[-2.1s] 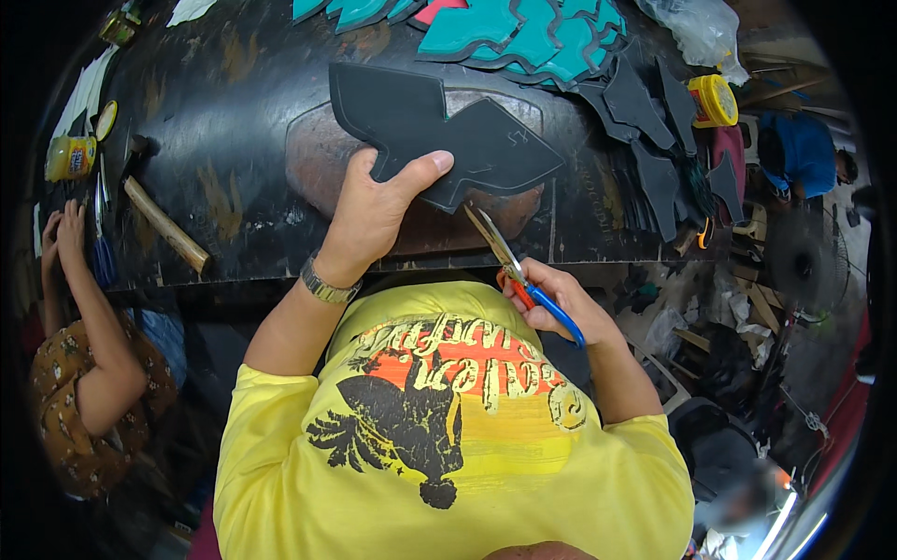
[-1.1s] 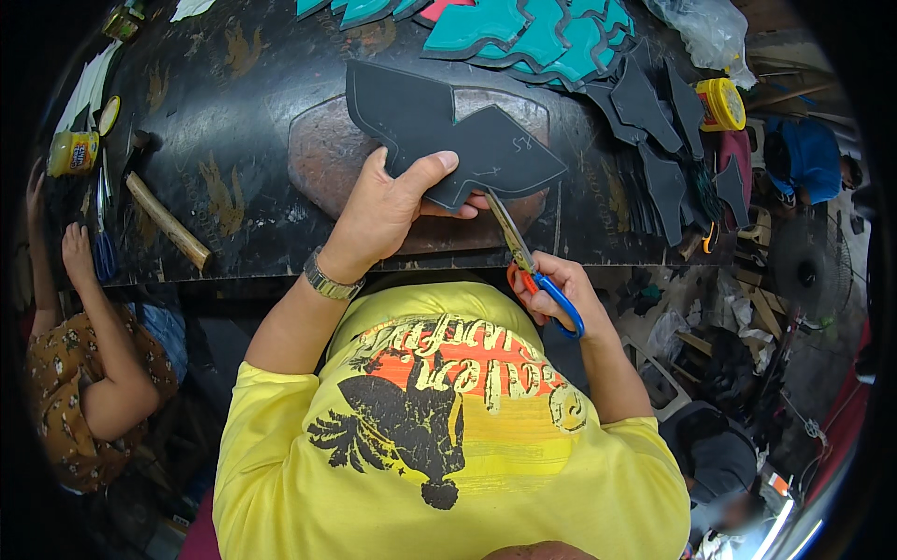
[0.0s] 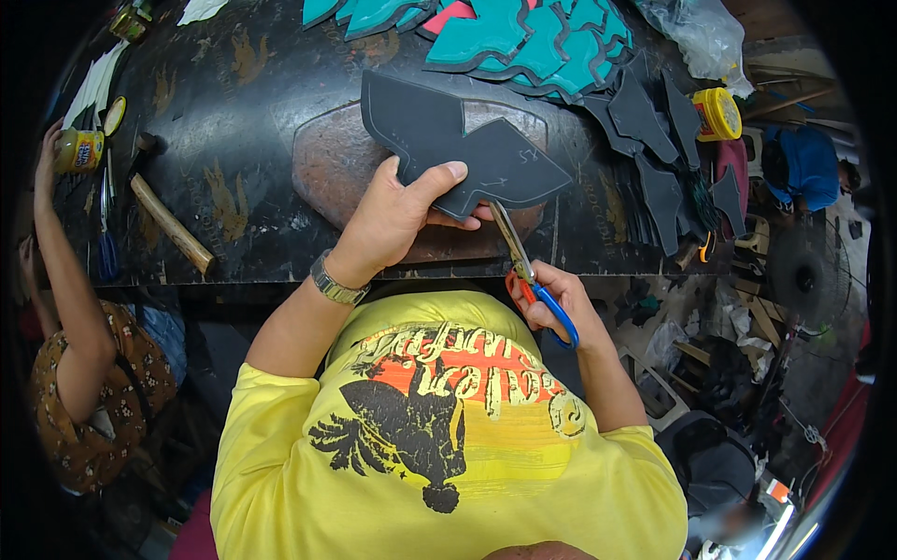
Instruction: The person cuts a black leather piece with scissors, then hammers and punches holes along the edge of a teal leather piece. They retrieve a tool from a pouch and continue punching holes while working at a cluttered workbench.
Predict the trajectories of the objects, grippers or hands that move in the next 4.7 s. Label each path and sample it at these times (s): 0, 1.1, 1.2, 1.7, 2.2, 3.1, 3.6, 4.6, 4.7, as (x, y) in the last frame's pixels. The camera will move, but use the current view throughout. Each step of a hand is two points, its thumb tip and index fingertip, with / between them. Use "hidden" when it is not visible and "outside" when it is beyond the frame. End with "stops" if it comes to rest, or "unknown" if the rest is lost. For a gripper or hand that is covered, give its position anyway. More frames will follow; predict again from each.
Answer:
scissors with red and blue handles: (526, 274) (522, 276) (521, 274) (522, 277) (522, 276) (523, 276) (524, 276) (598, 223) (592, 210)
left hand: (458, 161)/(475, 171) (461, 165)/(474, 171) (461, 165)/(474, 172) (466, 167)/(477, 172) (463, 171)/(472, 172) (464, 168)/(472, 168) (464, 167)/(471, 167) (434, 156)/(447, 161) (443, 171)/(456, 176)
right hand: (523, 308)/(516, 295) (507, 314)/(515, 295) (506, 314)/(515, 295) (506, 314)/(516, 297) (515, 313)/(516, 297) (513, 313)/(518, 296) (511, 314)/(523, 298) (577, 247)/(604, 243) (577, 237)/(603, 230)

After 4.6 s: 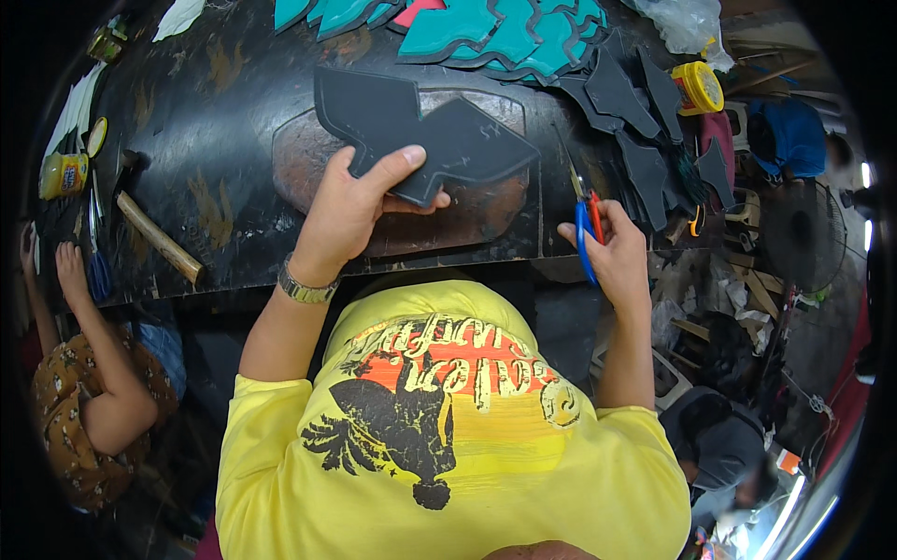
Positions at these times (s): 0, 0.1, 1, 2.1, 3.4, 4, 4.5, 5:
black and teal leather piece: (418, 137) (430, 149) (442, 213) (432, 211) (436, 223) (449, 234) stops
scissors with red and blue handles: (583, 203) (576, 190) (571, 175) stops
hammer with dark wooden handle: hidden hidden (675, 226) (675, 226) (727, 215) (530, 204) (563, 188) (553, 207)
small black leather cutout: (713, 168) (713, 168) (713, 168) (714, 170) (705, 140) stops
left hand: (410, 146)/(424, 151) (419, 160)/(434, 165) (436, 176)/(434, 158) (419, 168)/(418, 151) (424, 175)/(432, 149) (444, 185)/(453, 155) (449, 186)/(460, 163) (447, 201)/(463, 180)
right hand: (564, 228)/(591, 222) (563, 218)/(589, 210) (451, 199)/(449, 180) (718, 196)/(730, 202) (704, 229)/(731, 216) (564, 243)/(559, 200) (554, 235)/(556, 197) (547, 253)/(549, 217)

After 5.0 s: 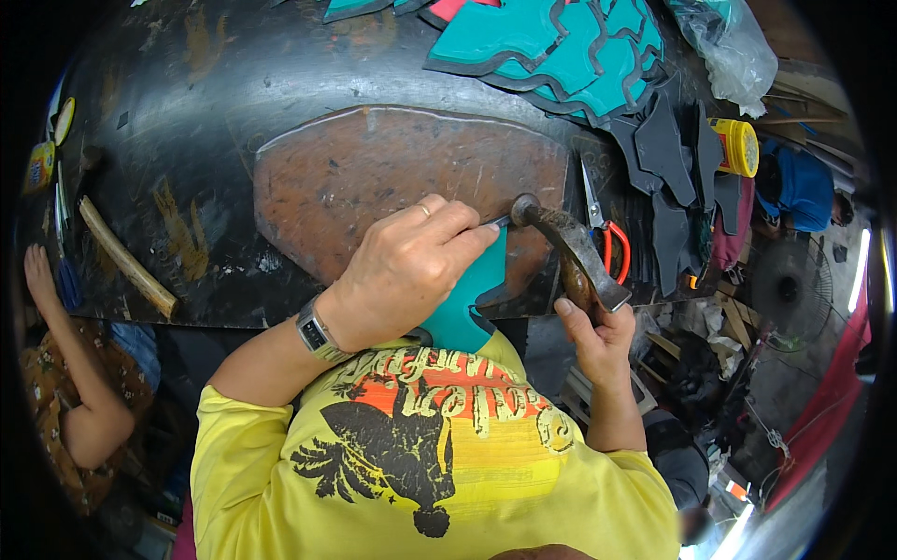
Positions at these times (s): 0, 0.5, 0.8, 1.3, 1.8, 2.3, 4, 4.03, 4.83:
black and teal leather piece: (464, 287) (467, 286) (468, 285) (469, 287) (468, 288) (471, 290) (449, 262) (448, 264) (476, 317)
hammer with dark wooden handle: (576, 273) (570, 268) (577, 269) (561, 273) (565, 276) (571, 275) (621, 240) stops
maroon zippered pouch: (733, 231) (733, 231) (733, 231) (733, 231) (733, 231) (733, 231) (721, 216) (719, 217) (791, 249)
left hand: (464, 252)/(487, 231) (450, 258)/(474, 226) (448, 255)/(471, 226) (451, 250)/(467, 227) (452, 250)/(466, 229) (452, 253)/(456, 236) (421, 210)/(428, 192) (419, 212)/(426, 193) (469, 236)/(503, 214)
right hand: (555, 308)/(564, 268) (550, 304)/(559, 261) (553, 307)/(562, 261) (543, 307)/(553, 258) (542, 313)/(555, 262) (548, 311)/(564, 256) (740, 211)/(753, 208) (735, 217)/(745, 214) (799, 297)/(799, 294)

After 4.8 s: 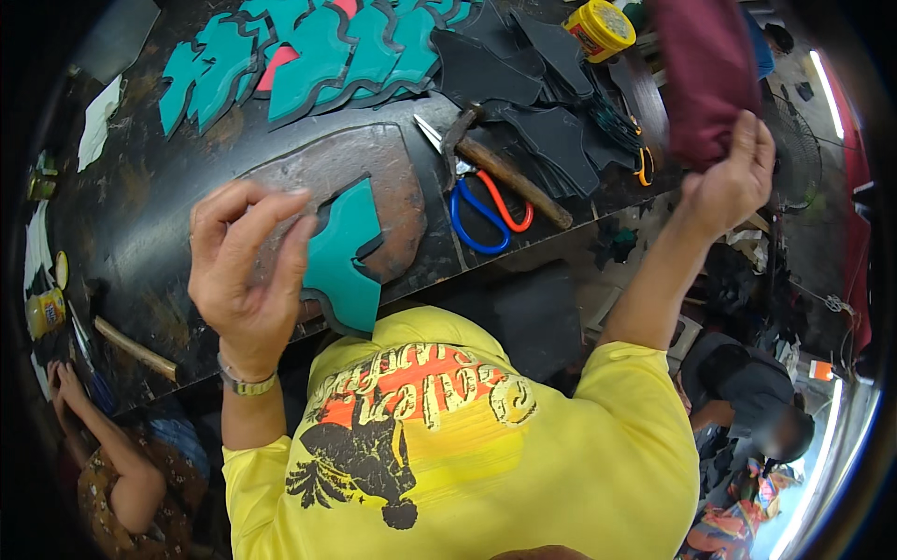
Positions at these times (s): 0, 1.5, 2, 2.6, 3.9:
maroon zippered pouch: (705, 77) (286, 213) (294, 217) (271, 227) (276, 227)
left hand: (303, 225)/(295, 196) (194, 173)/(182, 168) (287, 251)/(265, 244) (299, 248)/(258, 188) (280, 266)/(278, 237)
right hand: (733, 110)/(733, 108) (415, 225)/(379, 178) (382, 230)/(376, 181) (369, 248)/(342, 215) (358, 233)/(343, 183)

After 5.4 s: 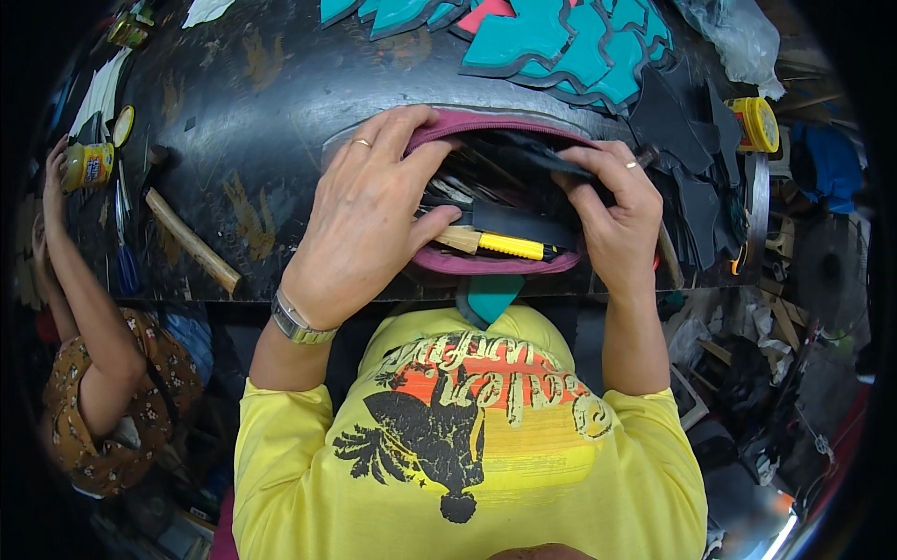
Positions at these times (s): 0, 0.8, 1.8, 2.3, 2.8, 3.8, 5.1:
black and teal leather piece: (491, 294) (491, 294) (491, 294) (491, 294) (491, 294) (491, 294) (519, 226)
maroon zippered pouch: (498, 193) (490, 188) (490, 172) (496, 171) (492, 178) (503, 125) (748, 193)
wooden-handled awl: hidden hidden (541, 151) (651, 139) hidden hidden hidden
left hand: (436, 206)/(438, 149) (411, 202)/(439, 127) (498, 199)/(501, 180) (363, 143)/(361, 86) (395, 126)/(392, 79) (374, 116)/(378, 101) (472, 213)/(464, 163)
right hand: (571, 187)/(564, 158) (560, 198)/(556, 174) (562, 175)/(569, 151) (682, 140)/(686, 97) (453, 108)/(438, 76) (637, 133)/(658, 111) (768, 205)/(776, 208)

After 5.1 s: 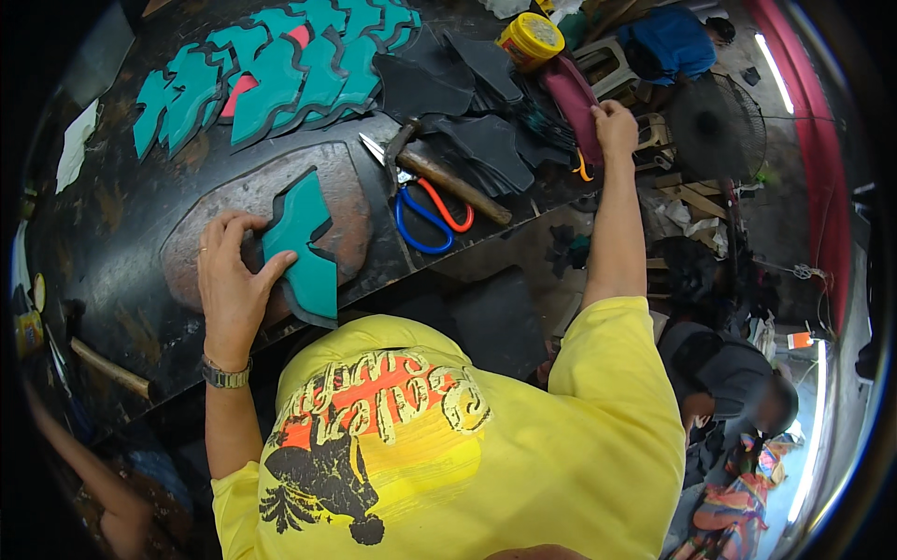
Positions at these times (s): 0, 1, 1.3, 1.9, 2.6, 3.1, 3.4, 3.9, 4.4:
black and teal leather piece: (299, 248) (302, 253) (281, 275) (300, 281) (298, 273) (284, 270) stops
wooden-handled awl: hidden (375, 193) (371, 202) (352, 238) (351, 249) (346, 222) (345, 225) (336, 226) (333, 228)
left hand: (284, 258)/(258, 222) (273, 235)/(264, 224) (253, 242)/(254, 224) (289, 246)/(281, 230) (289, 247)/(279, 238) (163, 420)/(157, 365) (112, 313)/(144, 268) (116, 506)/(104, 456) (175, 527)/(173, 486)
right hand: (595, 103)/(607, 100) (336, 182)/(363, 181) (334, 207)/(360, 204) (323, 244)/(325, 229) (325, 251)/(314, 238) (312, 238)/(311, 218) (311, 238)/(308, 220) (301, 241)/(299, 220) (296, 243)/(296, 224)

